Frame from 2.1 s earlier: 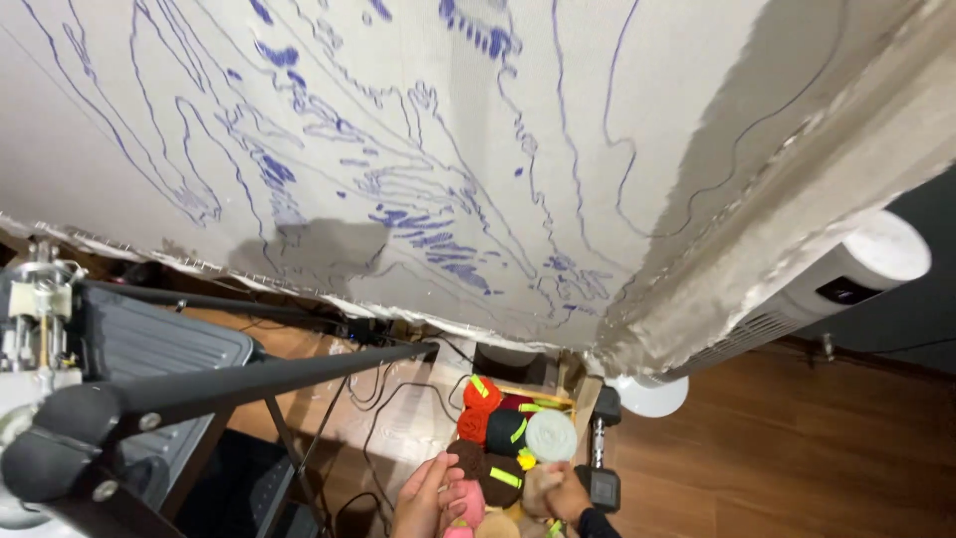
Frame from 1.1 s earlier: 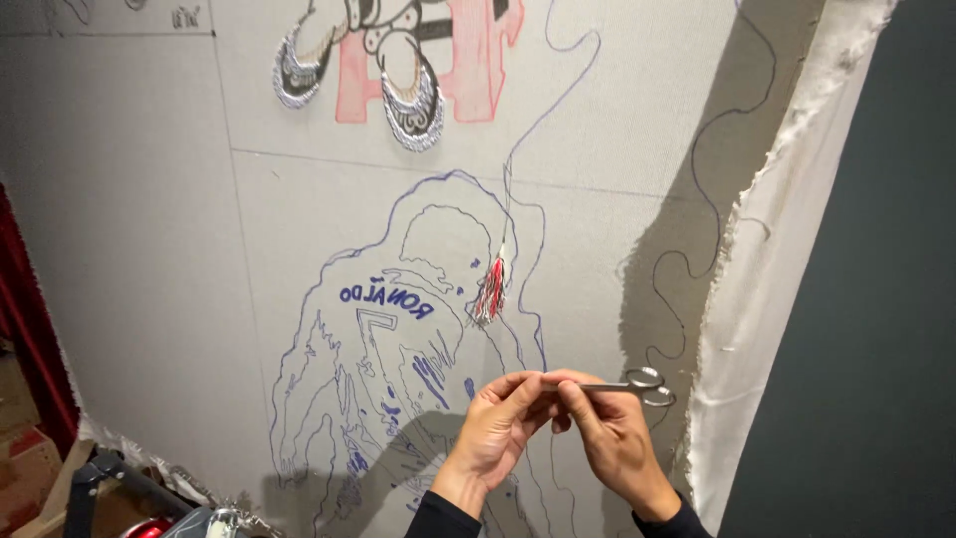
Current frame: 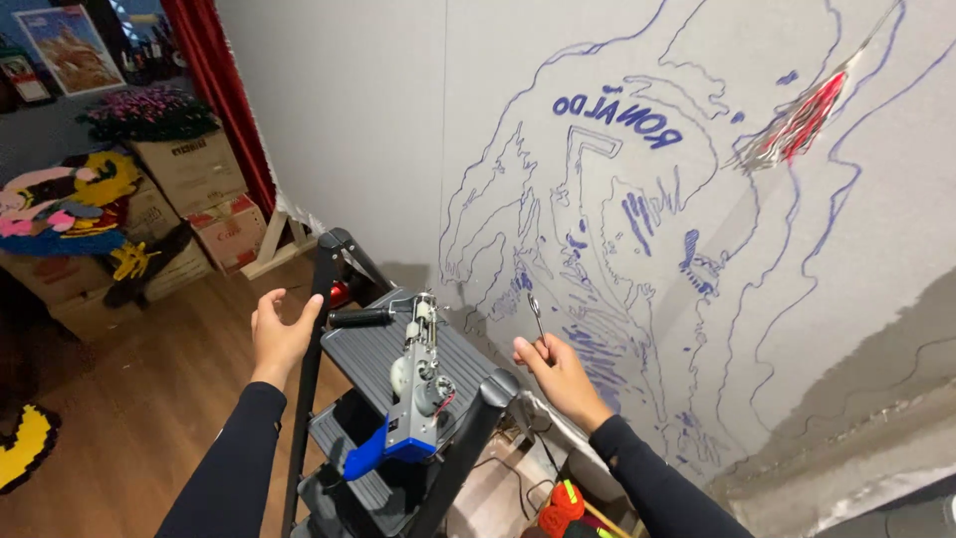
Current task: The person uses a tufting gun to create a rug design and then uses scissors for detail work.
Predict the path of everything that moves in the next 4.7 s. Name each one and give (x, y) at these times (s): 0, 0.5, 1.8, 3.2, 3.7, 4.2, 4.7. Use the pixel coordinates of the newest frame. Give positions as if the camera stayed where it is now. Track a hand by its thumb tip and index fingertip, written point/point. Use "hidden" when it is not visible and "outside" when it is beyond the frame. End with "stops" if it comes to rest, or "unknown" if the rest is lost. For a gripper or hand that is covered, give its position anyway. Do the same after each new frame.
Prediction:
small metal scissors: (538, 320) (490, 325) (358, 287) (390, 284) (401, 288) (497, 284) (573, 261)
black and grey step ladder: (381, 411) (317, 383) (223, 320) (195, 358) stops
blue and silver tufting gun: (414, 392) (414, 392) (414, 392) (258, 326) (244, 326) (176, 313) (176, 313)
left hand: (316, 297)/(284, 289) (304, 271)/(314, 284) (188, 255)/(201, 266) (252, 390)/(227, 362) (251, 389)/(222, 352) (239, 309)/(194, 275) (512, 280)/(514, 262)
right hand: (526, 341)/(535, 361) (501, 329)/(492, 358) (359, 301)/(352, 333) (376, 288)/(373, 313) (396, 294)/(385, 318) (491, 290)/(481, 312) (548, 261)/(539, 266)

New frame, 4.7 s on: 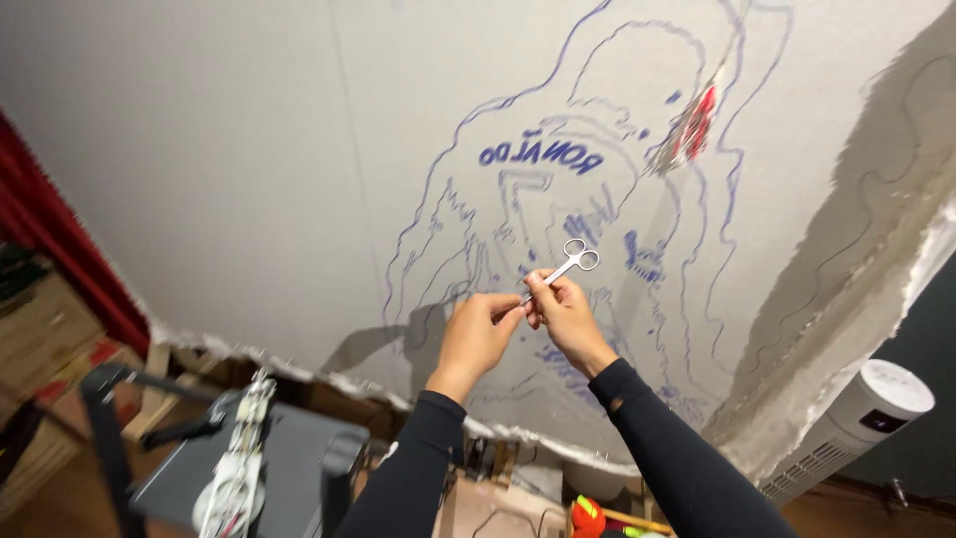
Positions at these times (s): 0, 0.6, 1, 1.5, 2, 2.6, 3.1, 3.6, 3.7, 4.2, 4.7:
small metal scissors: (560, 271) (647, 146) (696, 60) outside outside outside outside outside outside outside outside
left hand: (519, 303)/(511, 287) (587, 165)/(588, 164) (631, 93)/(627, 89) outside outside outside outside outside stops
right hand: (535, 278)/(524, 285) (612, 159)/(601, 160) (659, 82)/(651, 76) outside outside outside outside outside stops

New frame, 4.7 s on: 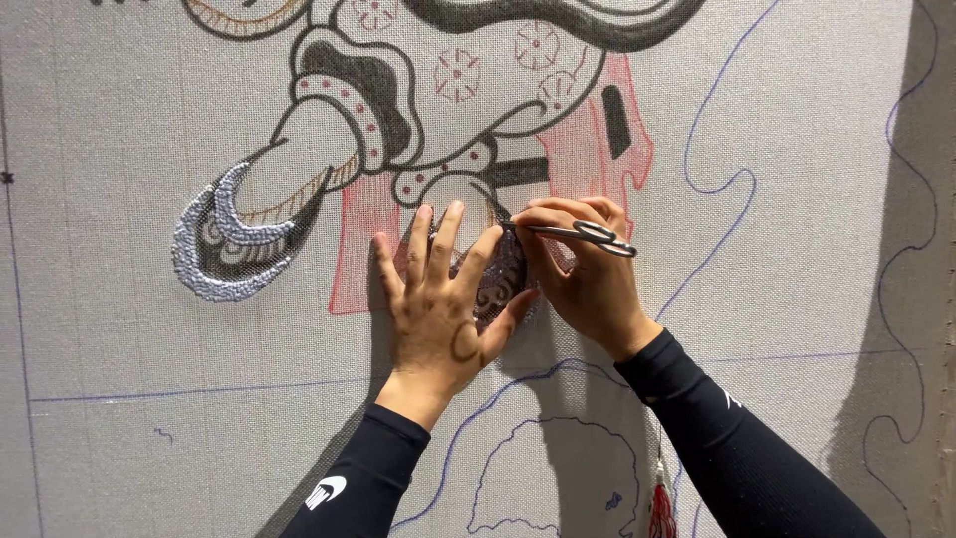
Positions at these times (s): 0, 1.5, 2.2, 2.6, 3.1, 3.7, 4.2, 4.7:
small metal scissors: (575, 235) (583, 231) (629, 253) (619, 254) (605, 253) (603, 260) (605, 262) (582, 263)
left hand: (531, 297)/(494, 229) (537, 301)/(495, 227) (515, 270)/(503, 243) (505, 251)/(498, 251) (503, 279)/(495, 254) (513, 291)/(494, 254) stops
right hand: (524, 238)/(521, 220) (532, 235)/(529, 219) (560, 255)/(557, 239) (556, 257)/(557, 235) (548, 260)/(548, 245) (541, 265)/(542, 248) (541, 268)/(540, 252) (529, 266)/(528, 252)

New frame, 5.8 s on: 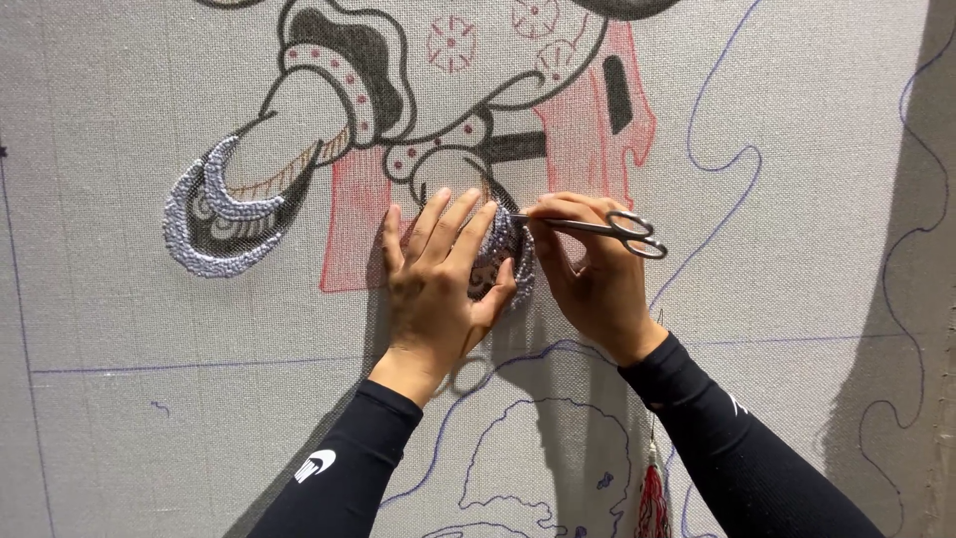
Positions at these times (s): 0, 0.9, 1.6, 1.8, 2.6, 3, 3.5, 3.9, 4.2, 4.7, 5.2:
small metal scissors: (595, 229) (601, 224) (586, 223) (592, 221) (568, 261) (561, 263) (572, 258) (578, 262) (593, 255) (530, 245) (504, 219)
left hand: (509, 263)/(489, 208) (513, 265)/(489, 206) (508, 261)/(489, 194) (507, 262)/(487, 193) (497, 295)/(462, 239) (490, 302)/(471, 253) (492, 298)/(465, 243) (474, 287)/(408, 220) (474, 289)/(407, 224) (471, 289)/(419, 226) (461, 268)/(417, 206)
right hand: (532, 234)/(529, 214) (533, 225)/(530, 208) (528, 227)/(527, 207) (536, 220)/(538, 204) (513, 262)/(512, 243) (507, 263)/(505, 240) (509, 256)/(507, 236) (513, 261)/(509, 242) (528, 252)/(523, 237) (474, 239)/(472, 224) (456, 220)/(455, 201)

